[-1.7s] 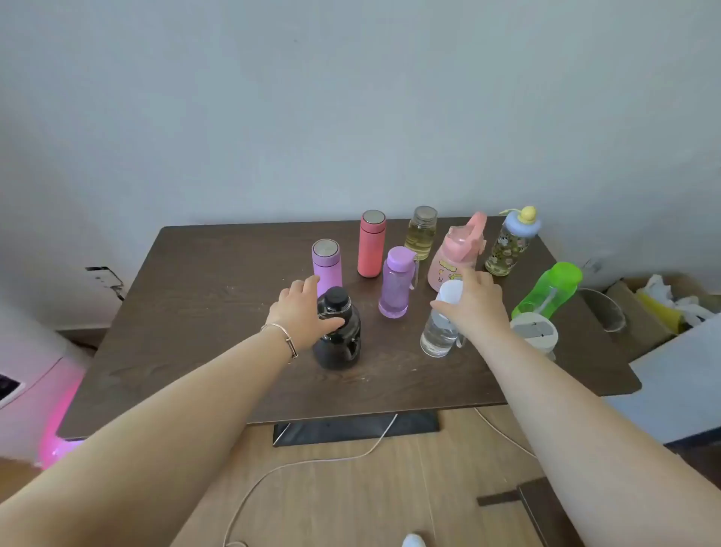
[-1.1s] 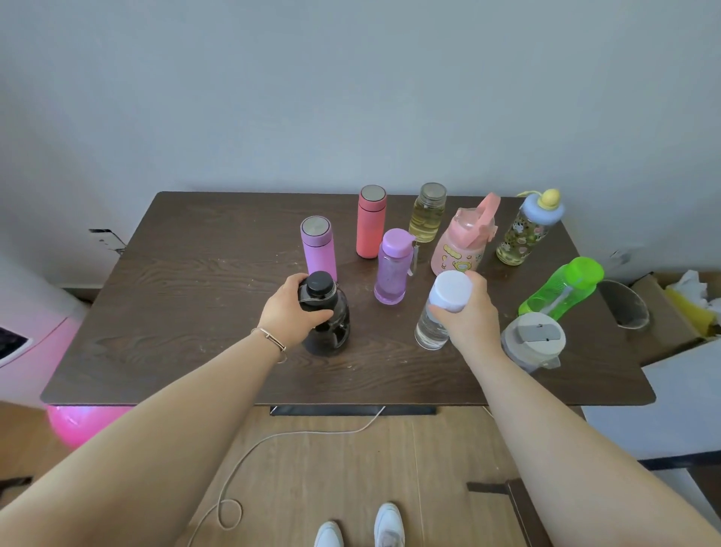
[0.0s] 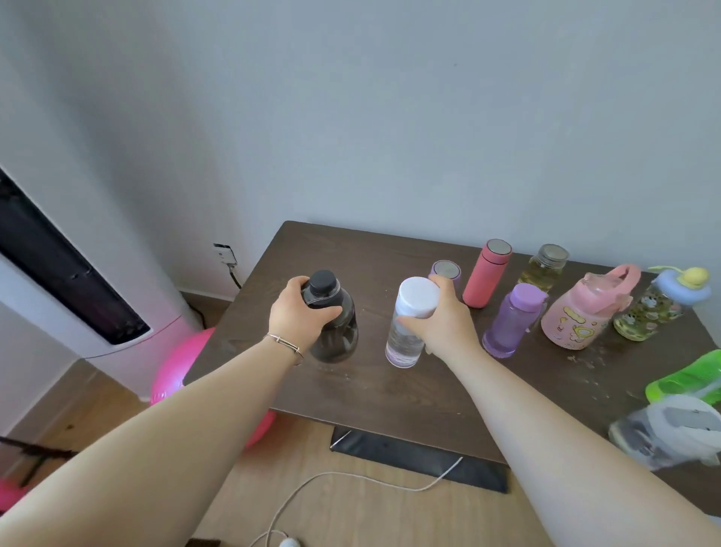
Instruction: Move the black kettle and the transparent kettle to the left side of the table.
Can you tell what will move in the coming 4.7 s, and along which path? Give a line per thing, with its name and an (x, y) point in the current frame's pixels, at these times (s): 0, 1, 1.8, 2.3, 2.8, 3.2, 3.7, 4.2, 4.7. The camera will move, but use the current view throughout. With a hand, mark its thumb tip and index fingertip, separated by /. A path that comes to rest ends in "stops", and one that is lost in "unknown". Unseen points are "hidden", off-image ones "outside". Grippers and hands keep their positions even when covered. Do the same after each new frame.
black water jug: (330, 318) (277, 244) (291, 208) (298, 206) stops
clear bottle with white cap: (410, 323) (343, 252) (335, 209) stops
left hand: (338, 306)/(311, 279) (281, 234)/(264, 215) (292, 198)/(281, 185) (300, 196)/(290, 183) (303, 200)/(291, 181) (284, 208)/(282, 174) (281, 228)/(278, 189) (281, 272)/(271, 227) (342, 310)/(332, 260)
right hand: (403, 318)/(427, 278) (335, 248)/(358, 222) (326, 200)/(349, 185) (329, 200)/(351, 185) (328, 205)/(351, 185) (337, 230)/(345, 198) (323, 235)/(335, 203) (331, 278)/(338, 241) (389, 322)/(396, 279)

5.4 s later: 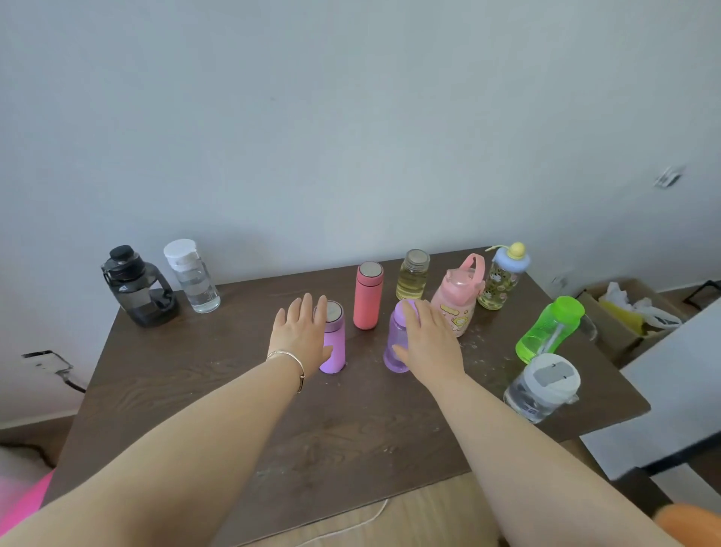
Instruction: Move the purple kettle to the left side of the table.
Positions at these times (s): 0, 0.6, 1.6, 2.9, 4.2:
purple thermos with steel top: (332, 337) (333, 334) (309, 335) (111, 325) (126, 320)
translucent purple bottle: (400, 337) (404, 336) (379, 321) (212, 304) (199, 308)
left hand: (332, 343)/(320, 292) (336, 335)/(332, 300) (319, 334)/(301, 305) (115, 322)/(93, 299) (122, 324)/(103, 299)
right hand: (398, 369)/(409, 321) (399, 337)/(418, 303) (370, 321)/(393, 292) (188, 301)/(212, 274) (179, 314)/(208, 276)

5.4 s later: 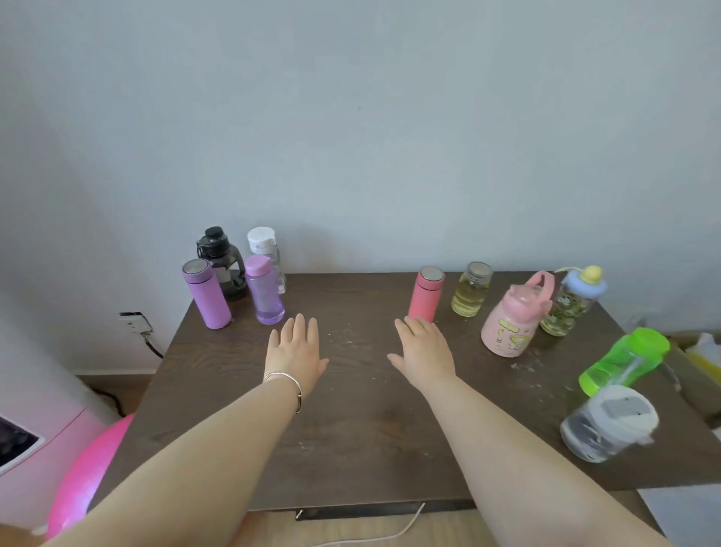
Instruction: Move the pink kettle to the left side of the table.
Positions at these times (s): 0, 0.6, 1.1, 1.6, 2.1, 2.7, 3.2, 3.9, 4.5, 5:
pink thermos with steel top: (426, 297) (426, 297) (426, 297) (429, 298) (427, 299) (421, 305) (366, 340) (230, 344) (178, 321) (186, 330)
pink cartoon jug with handle: (516, 319) (516, 319) (516, 319) (515, 321) (515, 322) (505, 323) (458, 345) (324, 342) (251, 322) (238, 323)
left hand: (327, 357)/(309, 314) (420, 356)/(402, 310) (438, 301)/(414, 263) (444, 288)/(429, 268) (440, 298)/(428, 274) (434, 305)/(422, 277) (384, 342)/(361, 311) (241, 342)/(220, 316) (184, 318)/(170, 293) (190, 326)/(180, 304)
right hand: (390, 348)/(401, 313) (499, 366)/(517, 331) (520, 322)/(550, 307) (538, 289)/(533, 303) (550, 292)/(541, 299) (543, 292)/(531, 302) (487, 309)/(474, 314) (343, 300)/(335, 312) (271, 289)/(269, 299) (269, 297)/(264, 308)

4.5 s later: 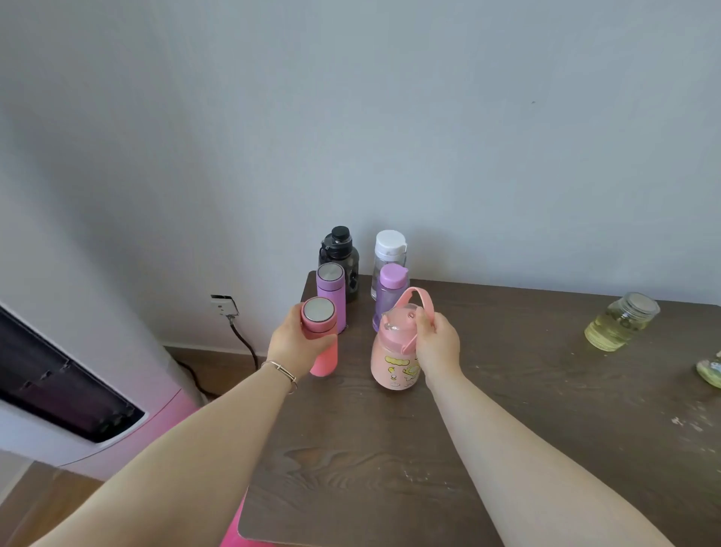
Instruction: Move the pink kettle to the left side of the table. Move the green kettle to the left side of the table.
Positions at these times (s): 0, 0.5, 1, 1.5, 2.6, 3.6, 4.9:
left hand: (335, 337)/(317, 307) (334, 343)/(320, 316) (336, 346)/(319, 317) (335, 340)/(311, 294) (676, 452)/(671, 386) outside outside
right hand: (422, 312)/(412, 320) (417, 319)/(410, 331) (417, 323)/(412, 335) (390, 343)/(410, 322) outside outside outside

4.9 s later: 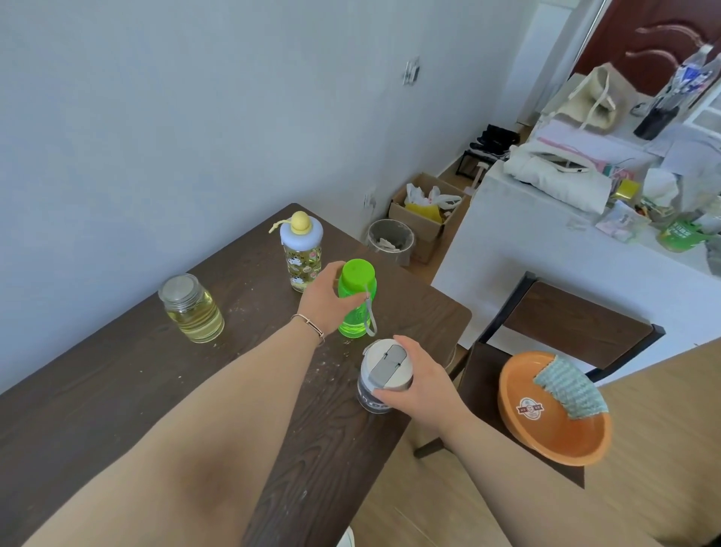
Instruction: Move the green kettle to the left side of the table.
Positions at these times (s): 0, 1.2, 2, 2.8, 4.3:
green bottle: (356, 299) (72, 527) outside outside outside
clear bottle with grey flip lid: (383, 376) (242, 449) outside outside outside
left hand: (367, 294)/(352, 269) outside outside outside outside
right hand: (374, 389)/(392, 337) (224, 522)/(233, 420) outside outside outside

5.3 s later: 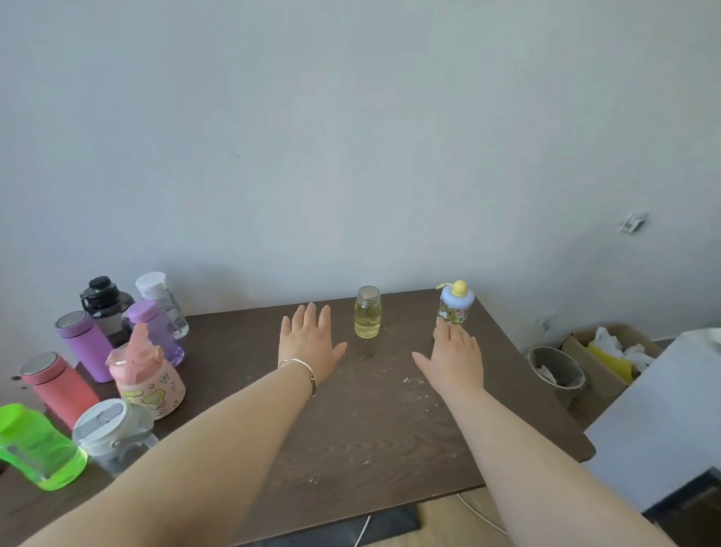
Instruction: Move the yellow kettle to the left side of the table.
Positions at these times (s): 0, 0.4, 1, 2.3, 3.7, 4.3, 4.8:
glass jar of yellow liquid: (367, 312) (367, 312) (367, 312) (356, 328) (124, 475) (11, 526) (6, 521)
patterned bottle with blue and yellow cap: (454, 307) (454, 307) (456, 317) (437, 330) (245, 424) (128, 485) (100, 494)
left hand: (345, 339)/(323, 302) (379, 313)/(365, 286) (382, 309)/(368, 283) (365, 326)/(348, 297) (124, 482)/(97, 433) (2, 536)/outside outside
right hand: (416, 347)/(444, 314) (452, 328)/(484, 306) (443, 308)/(474, 294) (426, 323)/(455, 299) (208, 436)/(255, 381) (66, 508)/(132, 438) (36, 517)/(94, 450)

